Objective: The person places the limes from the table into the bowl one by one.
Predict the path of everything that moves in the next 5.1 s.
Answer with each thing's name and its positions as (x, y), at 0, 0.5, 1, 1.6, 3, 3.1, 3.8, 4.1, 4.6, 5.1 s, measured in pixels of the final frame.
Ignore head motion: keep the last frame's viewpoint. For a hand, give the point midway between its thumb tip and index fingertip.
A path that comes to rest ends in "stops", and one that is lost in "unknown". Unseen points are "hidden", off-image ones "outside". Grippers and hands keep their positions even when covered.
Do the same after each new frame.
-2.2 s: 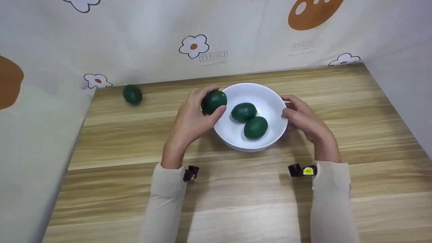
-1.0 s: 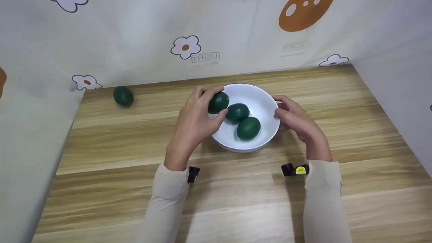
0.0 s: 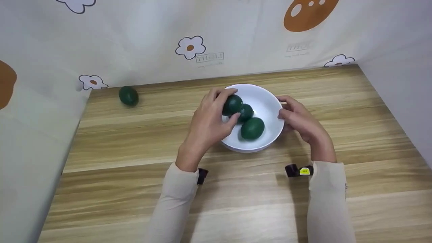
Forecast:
dark green lime: (232, 105) (236, 129) stops
left hand: (236, 104) (236, 102) (234, 103) (233, 104) (219, 100) (218, 100) (212, 99) (211, 99) (205, 95) (199, 96)

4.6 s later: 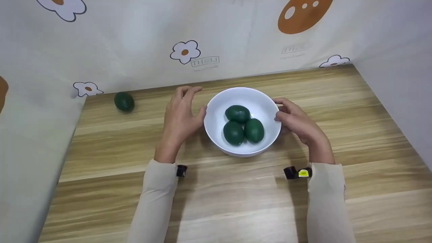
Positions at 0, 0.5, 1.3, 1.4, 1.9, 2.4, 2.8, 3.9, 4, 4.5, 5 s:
left hand: (201, 100) (195, 100) (179, 98) (177, 98) (171, 97) (163, 94) (160, 95) (147, 98) (147, 99) stops

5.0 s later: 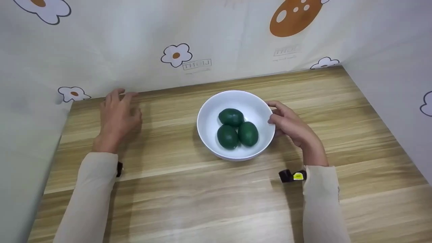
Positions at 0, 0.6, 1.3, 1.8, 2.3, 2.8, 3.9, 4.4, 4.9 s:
left hand: (134, 104) (127, 102) (121, 98) (122, 101) (121, 104) stops

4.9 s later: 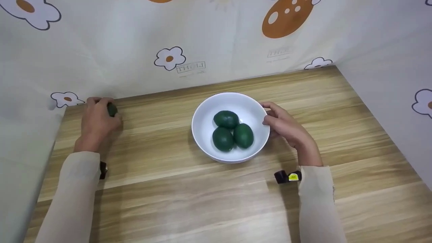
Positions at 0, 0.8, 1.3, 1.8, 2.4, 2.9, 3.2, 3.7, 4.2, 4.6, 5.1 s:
dark green lime: (110, 109) (110, 110) (111, 109) (112, 110) (120, 108) (121, 109) (121, 109) (123, 107) (124, 108) (125, 108) (128, 108)
left hand: (114, 110) (114, 110) (114, 109) (115, 109) (122, 108) (123, 108) (122, 108) (124, 106) (125, 105) (126, 105) (130, 105)

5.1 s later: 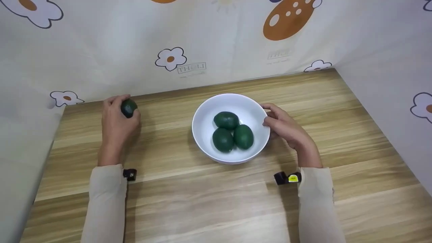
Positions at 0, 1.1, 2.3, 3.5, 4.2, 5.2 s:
dark green lime: (128, 108) (128, 107) (130, 106) (132, 102) (136, 102) (144, 102)
left hand: (130, 105) (130, 104) (133, 103) (137, 100) (142, 99) (149, 100)

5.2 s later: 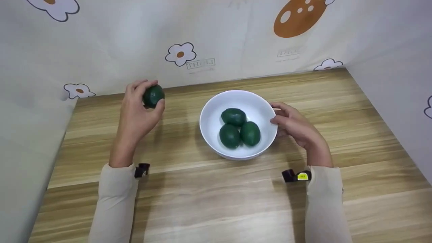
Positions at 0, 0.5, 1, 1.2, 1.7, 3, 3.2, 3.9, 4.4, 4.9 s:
dark green lime: (153, 96) (157, 97) (162, 98) (163, 98) (171, 100) (188, 106) (191, 107) (195, 107) (196, 107) (200, 108)
left hand: (158, 94) (163, 95) (167, 96) (169, 96) (176, 98) (194, 105) (197, 106) (201, 107) (203, 106) (206, 107)

